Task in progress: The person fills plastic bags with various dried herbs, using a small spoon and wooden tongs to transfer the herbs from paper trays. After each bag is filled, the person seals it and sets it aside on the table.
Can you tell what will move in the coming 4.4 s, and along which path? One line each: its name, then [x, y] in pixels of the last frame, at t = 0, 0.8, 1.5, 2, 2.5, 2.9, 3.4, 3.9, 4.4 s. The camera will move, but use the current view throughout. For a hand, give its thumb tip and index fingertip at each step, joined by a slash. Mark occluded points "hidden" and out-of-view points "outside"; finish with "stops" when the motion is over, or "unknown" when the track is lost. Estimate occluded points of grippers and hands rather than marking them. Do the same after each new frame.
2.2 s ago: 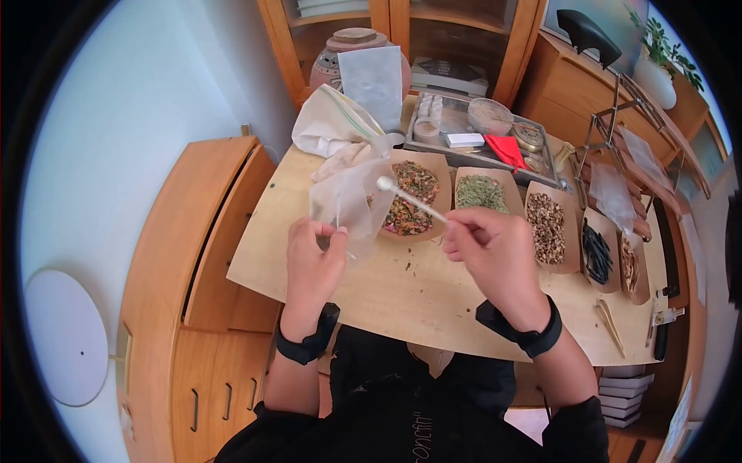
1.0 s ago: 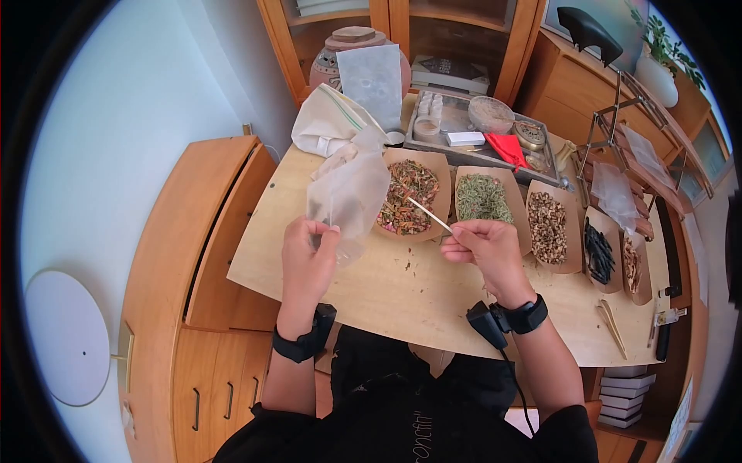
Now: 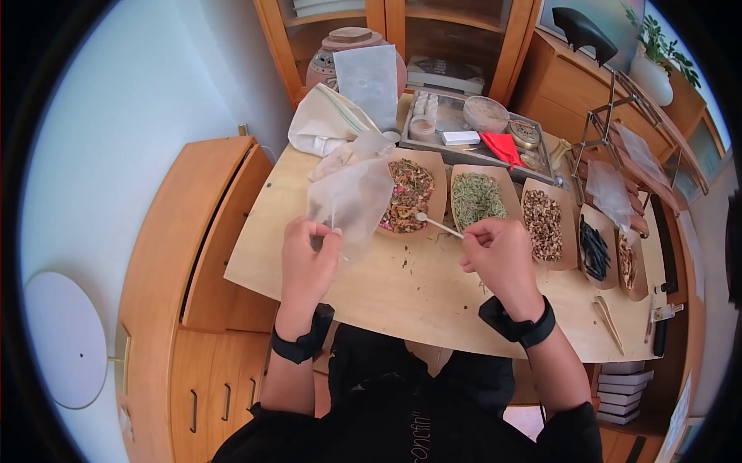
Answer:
small long-handled white spoon: [444, 228] [426, 215] [426, 194] [428, 226] [417, 218] [429, 211] [403, 204] [443, 230] [429, 229]
left hand: [335, 233]/[326, 236] [330, 234]/[321, 241] [335, 231]/[326, 235] [323, 223]/[335, 222] [327, 226]/[326, 232] [328, 229]/[324, 235] [335, 232]/[327, 234] [328, 231]/[325, 239] [324, 232]/[321, 240]
right hand: [468, 236]/[466, 237] [454, 226]/[445, 231] [459, 226]/[456, 219] [452, 235]/[451, 238] [446, 228]/[439, 231] [460, 225]/[451, 228] [435, 228]/[431, 223] [468, 239]/[469, 239] [454, 229]/[450, 234]

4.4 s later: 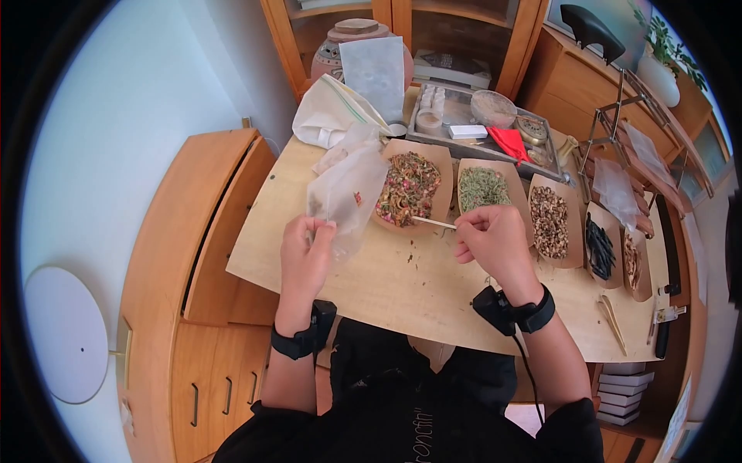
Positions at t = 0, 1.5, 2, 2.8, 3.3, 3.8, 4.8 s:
translucent plastic bag: [347, 191] [351, 191] [344, 195] [343, 192] [349, 193] [346, 191] [304, 178]
small long-handled white spoon: [436, 223] [407, 204] [441, 218] [423, 206] [422, 196] [441, 174] [452, 201]
left hand: [328, 225]/[325, 233] [336, 227]/[328, 232] [324, 227]/[318, 235] [325, 227]/[319, 234] [334, 228]/[326, 234] [324, 226]/[328, 230] [277, 212]/[319, 191]
right hand: [461, 224]/[457, 229] [437, 218]/[433, 218] [464, 229]/[459, 234] [450, 217]/[442, 222] [458, 213]/[449, 214] [476, 206]/[476, 198] [475, 222]/[475, 220]

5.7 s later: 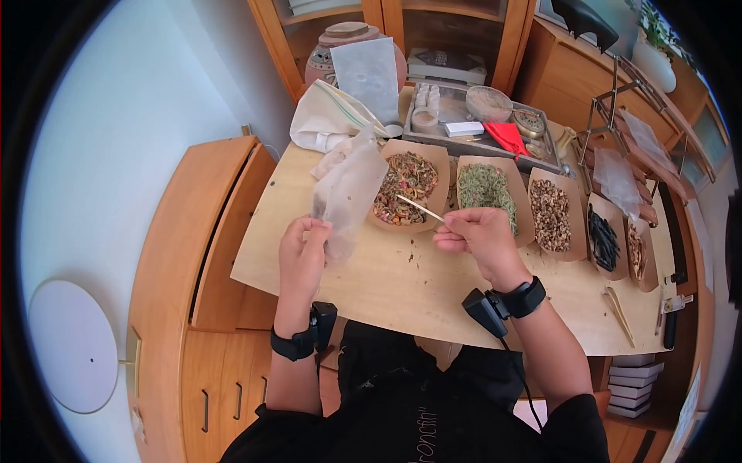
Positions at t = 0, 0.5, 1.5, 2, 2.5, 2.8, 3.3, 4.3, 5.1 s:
small long-handled white spoon: [421, 208] [441, 197] [414, 228] [444, 220] [418, 214] [426, 208] [411, 191] [418, 208] [408, 195]
right hand: [449, 216]/[442, 220] [474, 209]/[466, 212] [442, 248]/[443, 248] [468, 231]/[465, 229] [444, 226]/[437, 229] [456, 221]/[448, 225] [448, 223]/[445, 215] [445, 219]/[437, 224] [446, 227]/[443, 216]

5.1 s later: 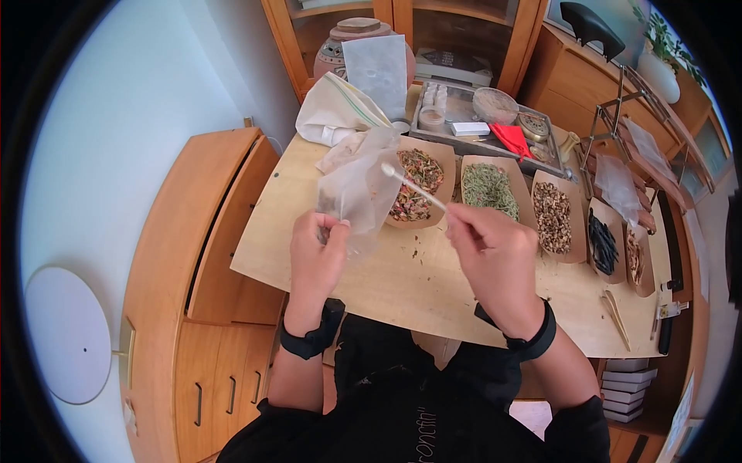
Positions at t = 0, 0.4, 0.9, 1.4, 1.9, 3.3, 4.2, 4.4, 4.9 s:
small long-handled white spoon: [419, 190] [448, 211] [427, 203] [442, 193] [415, 194] [430, 198] [455, 206] [441, 203] [431, 193]
right hand: [455, 223]/[452, 212] [468, 221]/[466, 223] [452, 211]/[445, 216] [470, 209]/[461, 211] [454, 218]/[450, 211] [457, 213]/[449, 218] [474, 218]/[473, 219] [462, 212]/[458, 216] [452, 203]/[445, 208]

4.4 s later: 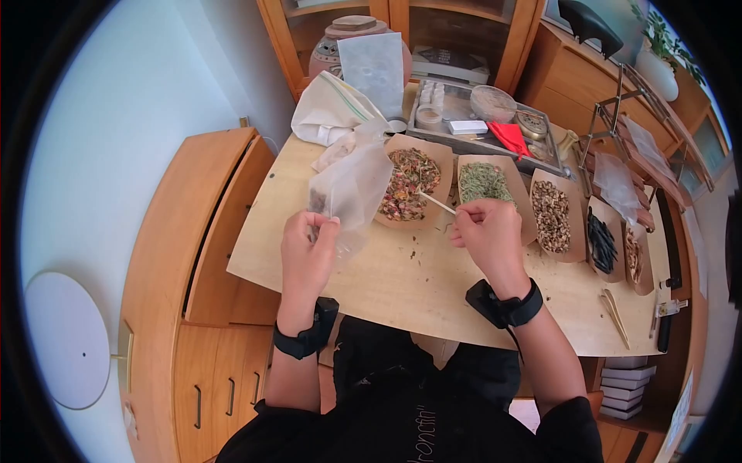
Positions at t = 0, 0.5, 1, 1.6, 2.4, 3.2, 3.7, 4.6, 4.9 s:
small long-handled white spoon: [439, 204] [429, 193] [438, 191] [454, 189] [434, 194] [432, 193] [461, 183] [440, 183] [443, 178]
right hand: [461, 212]/[457, 216] [451, 203]/[443, 208] [468, 206]/[460, 209] [475, 211]/[473, 209] [455, 198]/[447, 203] [466, 202]/[458, 206] [484, 198]/[483, 196] [463, 187]/[457, 191] [471, 188]/[462, 192]

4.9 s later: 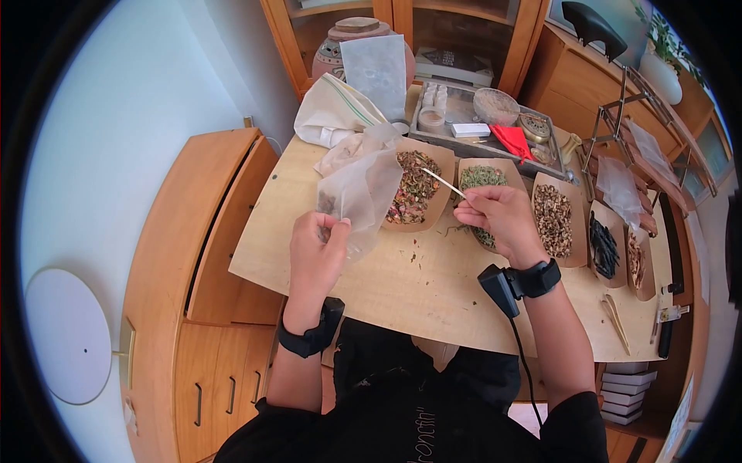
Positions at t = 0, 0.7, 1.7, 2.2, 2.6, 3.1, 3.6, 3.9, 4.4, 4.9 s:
small long-handled white spoon: [444, 182] [435, 174] [439, 186] [432, 190] [463, 180] [432, 199] [440, 193] [458, 183] [432, 178] [441, 207]
left hand: [343, 222]/[335, 230] [345, 224]/[336, 231] [342, 223]/[334, 232] [347, 223]/[338, 232] [339, 222]/[339, 227] [326, 213]/[338, 214] [345, 220]/[339, 228] [345, 220]/[338, 228] [352, 222]/[342, 229] [341, 220]/[332, 227]
right hand: [472, 192]/[463, 196] [464, 200]/[459, 198] [465, 193]/[458, 198] [469, 198]/[462, 203] [489, 191]/[485, 195] [455, 203]/[451, 207] [464, 199]/[457, 203] [486, 195]/[477, 198] [470, 200]/[465, 196] [465, 214]/[461, 215]

